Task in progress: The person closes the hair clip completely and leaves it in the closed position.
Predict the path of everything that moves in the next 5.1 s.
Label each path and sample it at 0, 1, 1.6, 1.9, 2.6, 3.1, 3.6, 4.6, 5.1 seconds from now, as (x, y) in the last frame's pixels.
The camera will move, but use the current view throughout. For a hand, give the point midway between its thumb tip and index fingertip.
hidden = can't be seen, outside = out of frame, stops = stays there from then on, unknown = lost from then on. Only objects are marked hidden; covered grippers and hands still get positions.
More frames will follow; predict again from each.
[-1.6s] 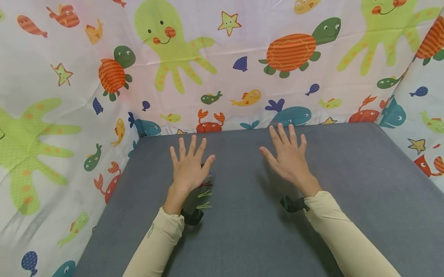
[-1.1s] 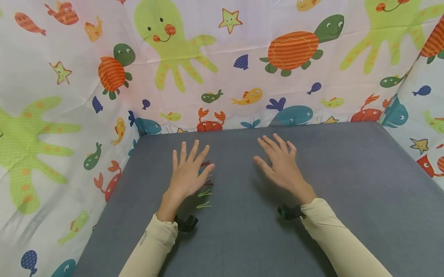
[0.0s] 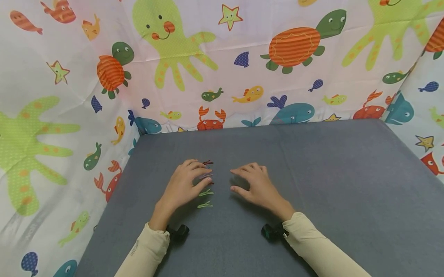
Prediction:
light green snap hair clip: (205, 205) (205, 205) (205, 205) (205, 205) (211, 203) (217, 198) (224, 193) (232, 184) (233, 184)
left hand: (213, 176) (205, 198) (202, 208) (203, 208) (209, 207) (214, 203) (222, 197) (232, 187) (233, 187)
right hand: (232, 179) (216, 205) (213, 207) (213, 207) (218, 203) (225, 199) (231, 194) (236, 186) (237, 186)

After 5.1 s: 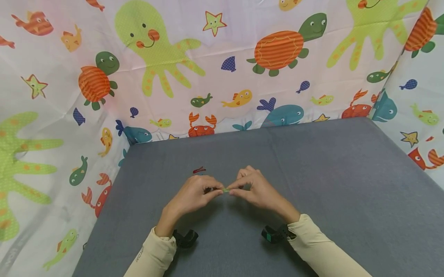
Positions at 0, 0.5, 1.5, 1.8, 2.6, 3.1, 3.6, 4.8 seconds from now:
right hand: (230, 192) (231, 194) (231, 194) (232, 193) (233, 187) (235, 183) (235, 184) (238, 187)

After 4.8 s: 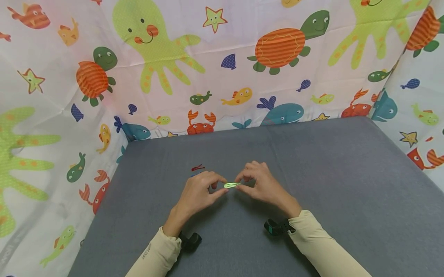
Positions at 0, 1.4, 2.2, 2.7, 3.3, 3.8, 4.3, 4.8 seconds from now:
light green snap hair clip: (231, 185) (235, 194) (235, 199) stops
left hand: (229, 187) (233, 195) (235, 199) stops
right hand: (237, 186) (238, 195) (240, 199) stops

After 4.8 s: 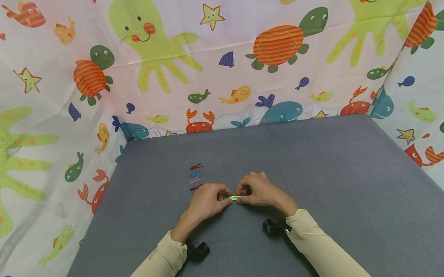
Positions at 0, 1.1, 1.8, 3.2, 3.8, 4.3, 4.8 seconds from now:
light green snap hair clip: hidden hidden (198, 198) (198, 198) (197, 197) (199, 196) (205, 190)
left hand: (234, 198) (214, 186) (205, 188) (194, 201) (193, 201) (196, 199) (203, 193)
right hand: (239, 198) (236, 192) (228, 190) (207, 196) (204, 198) (205, 197) (210, 191)

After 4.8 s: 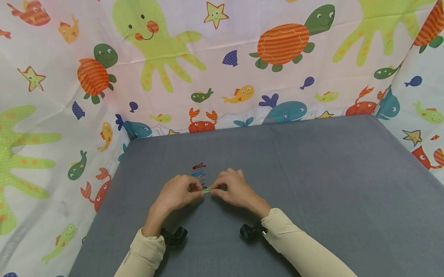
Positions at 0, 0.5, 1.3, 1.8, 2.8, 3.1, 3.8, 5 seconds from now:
light green snap hair clip: (207, 190) (215, 185) (223, 184) (228, 181) (229, 181) (229, 181) (229, 183) (230, 178)
left hand: (205, 193) (214, 189) (223, 187) (227, 183) (228, 184) (229, 184) (229, 185) (230, 181)
right hand: (212, 192) (222, 187) (230, 180) (232, 182) (233, 182) (233, 182) (234, 184) (237, 179)

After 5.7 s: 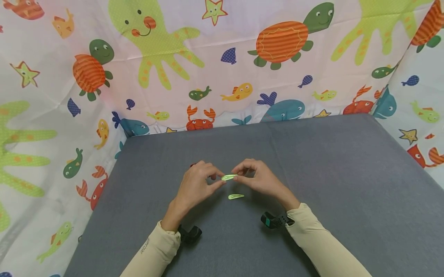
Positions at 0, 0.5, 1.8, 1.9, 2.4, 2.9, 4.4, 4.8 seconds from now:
light green snap hair clip: (229, 177) (230, 180) (231, 187) stops
left hand: (227, 180) (228, 182) (230, 188) (230, 189) (231, 189) (231, 189) (230, 188) (217, 179)
right hand: (234, 177) (236, 179) (236, 187) stops

